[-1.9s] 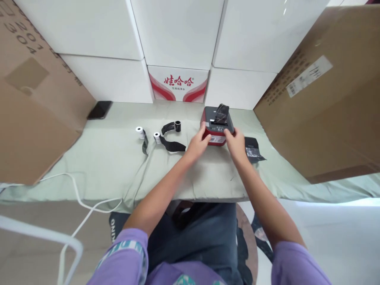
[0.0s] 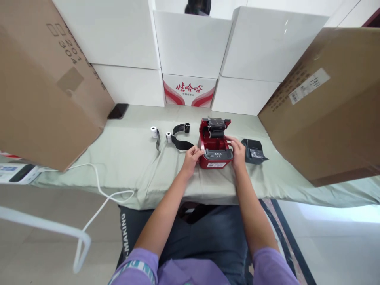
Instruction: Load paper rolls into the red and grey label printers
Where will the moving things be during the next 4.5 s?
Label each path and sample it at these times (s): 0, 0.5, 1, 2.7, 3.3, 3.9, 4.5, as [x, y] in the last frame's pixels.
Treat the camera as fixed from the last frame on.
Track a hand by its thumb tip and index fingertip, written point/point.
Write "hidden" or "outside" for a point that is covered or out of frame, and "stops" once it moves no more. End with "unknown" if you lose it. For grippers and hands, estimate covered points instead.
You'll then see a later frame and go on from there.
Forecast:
red label printer: [215, 149] [213, 148] [211, 148] hidden [201, 150] [208, 149] [208, 143]
white paper roll with black tail: [169, 137] [169, 137] [169, 137] [169, 137] [183, 125] [227, 134] [226, 166]
black paper roll with white end: [216, 134] [215, 133] hidden [166, 126] stops
right hand: [231, 140]/[225, 138] [217, 131]/[220, 134] unknown

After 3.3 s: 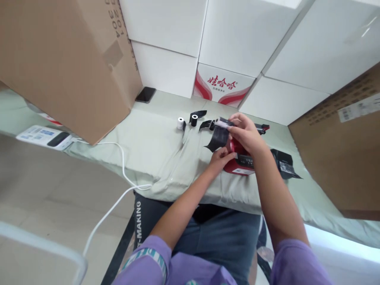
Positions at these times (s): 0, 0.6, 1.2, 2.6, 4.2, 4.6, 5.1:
red label printer: [242, 155] [251, 156] [253, 150] [253, 150] [248, 155] [251, 156] [270, 129]
white paper roll with black tail: [223, 123] [272, 143] [264, 178] [240, 150] hidden hidden hidden
left hand: [239, 153]/[223, 159] [238, 153]/[224, 159] [236, 158]/[229, 159] [233, 153]/[223, 155] [237, 147]/[234, 131] [242, 163]/[232, 141] [260, 145]/[249, 119]
right hand: [225, 126]/[230, 121] [266, 150]/[266, 140] [268, 180]/[266, 173] [244, 148]/[238, 149] [259, 151]/[259, 143] [258, 164]/[257, 150] [267, 145]/[271, 125]

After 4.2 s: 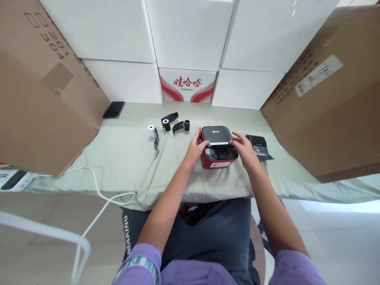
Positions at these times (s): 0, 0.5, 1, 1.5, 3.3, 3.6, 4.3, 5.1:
red label printer: [217, 147] [218, 149] [232, 118] [237, 118] [234, 119] stops
grey label printer: [258, 147] [258, 147] [258, 147] [258, 147] [204, 149] stops
left hand: [209, 142]/[204, 127] [215, 156]/[205, 137] [232, 135]/[217, 111] [237, 130]/[223, 111] [193, 147]/[195, 138] [193, 146]/[195, 139] [193, 148]/[193, 141] [197, 149]/[193, 148]
right hand: [230, 141]/[230, 133] [230, 153]/[230, 140] [236, 133]/[237, 113] [248, 127]/[250, 120] unknown

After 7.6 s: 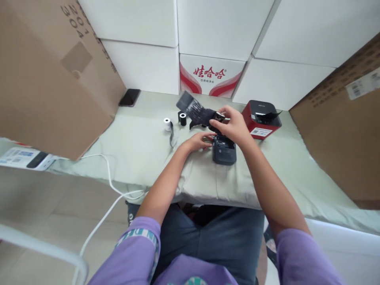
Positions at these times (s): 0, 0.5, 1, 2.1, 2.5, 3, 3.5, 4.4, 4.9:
grey label printer: [224, 150] [225, 140] [223, 141] [224, 149] [225, 148] [225, 148] [227, 149] [225, 148] [275, 154]
thin black paper roll: [205, 121] [205, 121] [205, 121] [229, 127] [223, 140] [223, 142] hidden hidden hidden
black paper roll with printed tail: [214, 119] [182, 114] [180, 129] [182, 131] stops
left hand: [211, 147]/[217, 136] [210, 142]/[216, 138] [210, 143]/[218, 138] [212, 146]/[218, 135] [213, 146]/[217, 135] [213, 145]/[217, 134] [215, 131]/[214, 126] [220, 149]/[217, 130] [221, 150]/[220, 130]
right hand: [210, 121]/[213, 115] [178, 114]/[181, 110] [177, 134]/[177, 128] [231, 127]/[229, 117] [226, 138]/[221, 136] [222, 141]/[223, 140] [232, 132]/[239, 133] [212, 159]/[232, 145] [259, 159]/[273, 152]

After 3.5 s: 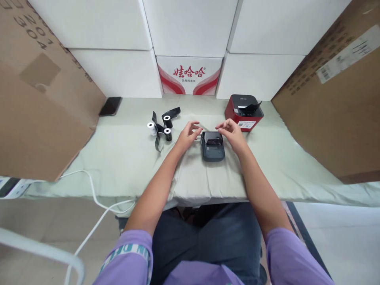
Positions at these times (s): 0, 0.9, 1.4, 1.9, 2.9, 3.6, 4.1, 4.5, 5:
red label printer: [244, 113] [244, 113] [244, 113] [244, 113] [233, 113] [205, 142] stops
grey label printer: [213, 146] [211, 144] [259, 143] stops
left hand: [201, 129]/[200, 124] [209, 146]/[204, 127] [210, 147]/[206, 127] [209, 146]/[207, 129] [223, 113]/[221, 105] [193, 144]/[192, 131] [191, 144]/[189, 128] [189, 138]/[189, 125] [205, 138]/[209, 138]
right hand: [217, 128]/[224, 128] [202, 157]/[220, 140] [247, 150]/[260, 142] [261, 145]/[275, 135] [243, 106]/[240, 108] [223, 125]/[216, 125] stops

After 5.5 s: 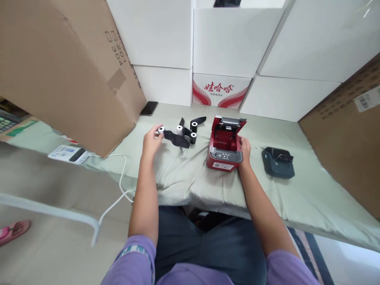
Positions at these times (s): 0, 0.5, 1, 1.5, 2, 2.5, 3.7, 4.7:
red label printer: [225, 149] [225, 149] [224, 148] [225, 148] [224, 151] [224, 150] [225, 150] [274, 123]
white paper roll with black tail: [179, 130] [179, 130] [176, 123] [206, 125] [227, 142] [224, 147] hidden hidden
white paper roll with black tail: [160, 131] [163, 138] stops
left hand: [162, 135]/[163, 126] [159, 135]/[162, 126] [181, 124]/[178, 116] [200, 118]/[208, 114] [224, 140]/[231, 139] [228, 145]/[227, 149] [215, 143]/[210, 130] [278, 136]/[261, 107]
right hand: [242, 136]/[237, 138] [241, 136]/[237, 138] [241, 135]/[236, 138] [241, 136]/[236, 138] [241, 136]/[236, 138] [242, 134]/[237, 133] [238, 147]/[240, 131] [289, 120]/[287, 122]

